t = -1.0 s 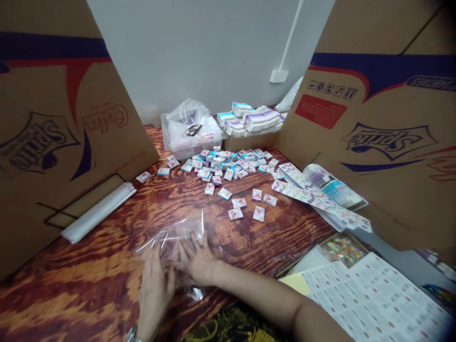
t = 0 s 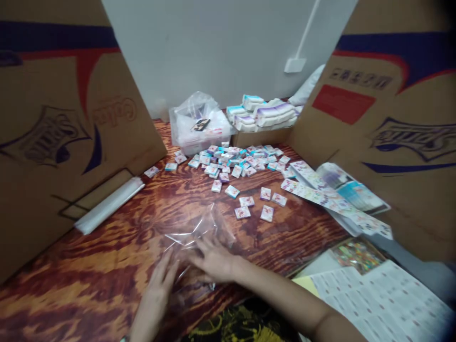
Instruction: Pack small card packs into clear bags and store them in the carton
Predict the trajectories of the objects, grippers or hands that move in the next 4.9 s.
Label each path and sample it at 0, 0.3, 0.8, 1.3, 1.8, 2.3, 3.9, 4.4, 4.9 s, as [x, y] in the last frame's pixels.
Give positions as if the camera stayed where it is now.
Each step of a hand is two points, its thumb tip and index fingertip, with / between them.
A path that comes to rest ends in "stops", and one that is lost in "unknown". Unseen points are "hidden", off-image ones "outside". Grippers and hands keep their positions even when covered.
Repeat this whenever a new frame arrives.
clear plastic bag: [194, 249] [205, 250] [197, 245] [196, 244] [198, 243] [191, 248] hidden [198, 242] [197, 246]
stack of purple card packs: [267, 214] [268, 211] [247, 202] [241, 212] [241, 213] [218, 228] [215, 221] stops
stack of blue card packs: hidden hidden hidden hidden hidden hidden [258, 181] [257, 202] [251, 220]
left hand: [170, 278]/[180, 254] [170, 273]/[183, 247] [161, 277]/[176, 246] [162, 276]/[177, 242] [165, 276]/[181, 239] [179, 281]/[200, 246] unknown
right hand: [202, 284]/[188, 260] [261, 215]/[266, 204] [252, 204]/[241, 196] [246, 222]/[235, 203] [245, 218]/[238, 211] [220, 240]/[212, 227] [253, 189]/[252, 178] [256, 206]/[256, 194] [260, 222]/[242, 213]

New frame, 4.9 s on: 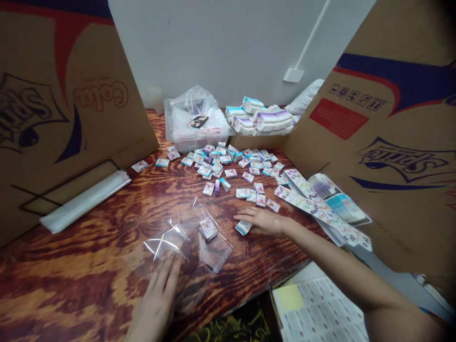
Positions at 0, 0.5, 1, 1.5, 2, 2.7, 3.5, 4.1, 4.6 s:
clear plastic bag: [185, 255] [186, 254] [179, 259] [178, 258] [175, 255] [172, 259] [167, 251] [163, 255] [169, 252]
stack of blue card packs: [244, 227] [243, 229] [200, 248] [196, 246] [194, 242] [186, 236] [174, 227] [173, 238] [177, 233]
left hand: [159, 290]/[181, 260] [160, 294]/[181, 260] [169, 302]/[190, 260] [173, 303]/[190, 263] [169, 302]/[189, 262] [162, 300]/[185, 259] [167, 294]/[181, 253] [161, 300]/[181, 258] [163, 298]/[178, 267]
right hand: [252, 229]/[234, 219] [252, 234]/[242, 218] [205, 258]/[203, 233] [212, 257]/[202, 250] [204, 253]/[207, 249] [202, 243]/[204, 242] [184, 236]/[170, 229] [193, 249]/[183, 243] [192, 249]/[184, 244]

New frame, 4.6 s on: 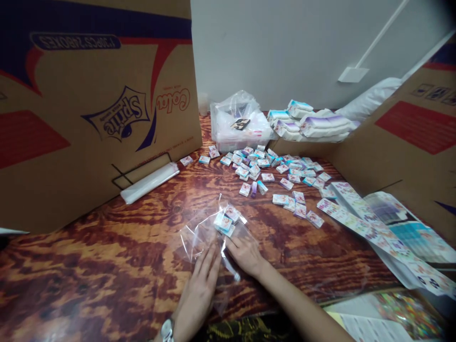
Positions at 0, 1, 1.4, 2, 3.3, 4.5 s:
clear plastic bag: [211, 239] [216, 240] [219, 241] [217, 243] [224, 242] [217, 237]
stack of purple card packs: [315, 219] [299, 194] [313, 211] [320, 212] [311, 227] [219, 237]
right hand: [229, 243]/[223, 237] [297, 197]/[301, 187] [315, 215]/[314, 201] [322, 218]/[314, 201] [309, 236]/[302, 221] [221, 263]/[219, 257]

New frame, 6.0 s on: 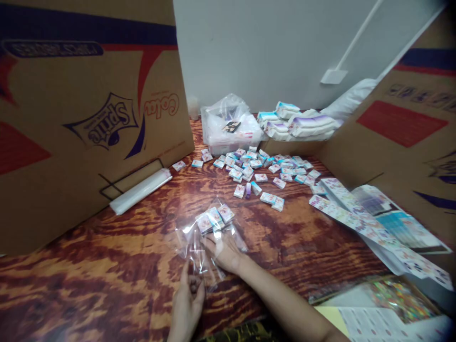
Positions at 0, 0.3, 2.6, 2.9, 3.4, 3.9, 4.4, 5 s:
stack of blue card packs: [268, 199] [268, 199] [262, 182] [260, 184] [247, 244] [203, 249] [197, 245] [196, 245]
right hand: [210, 250]/[201, 242] [253, 211]/[250, 205] [266, 186]/[265, 176] [261, 191]/[261, 180] [254, 255]/[247, 235] [208, 262]/[201, 243] [203, 257]/[196, 240] [201, 257]/[196, 239]

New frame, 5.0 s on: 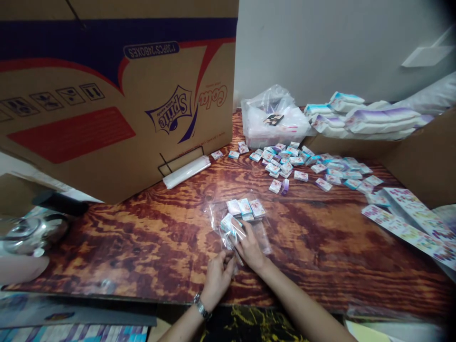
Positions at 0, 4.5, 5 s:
stack of purple card packs: [275, 186] [298, 193] [297, 195]
right hand: [235, 237]/[233, 220] [306, 198]/[298, 186] [300, 201]/[298, 190]

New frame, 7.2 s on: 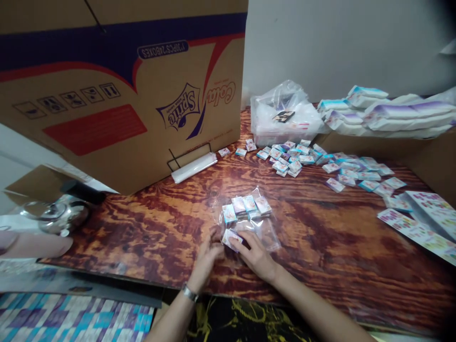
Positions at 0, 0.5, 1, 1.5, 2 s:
stack of purple card packs: [232, 238] [236, 238] [238, 240] [241, 239] [233, 240]
left hand: [224, 240]/[221, 230] [218, 219]/[212, 224] [223, 226]/[219, 225] [224, 224]/[223, 223] [221, 243]/[224, 232]
right hand: [241, 246]/[231, 239] [240, 248]/[235, 238] [244, 250]/[238, 239] [246, 250]/[242, 236] [242, 250]/[233, 238]

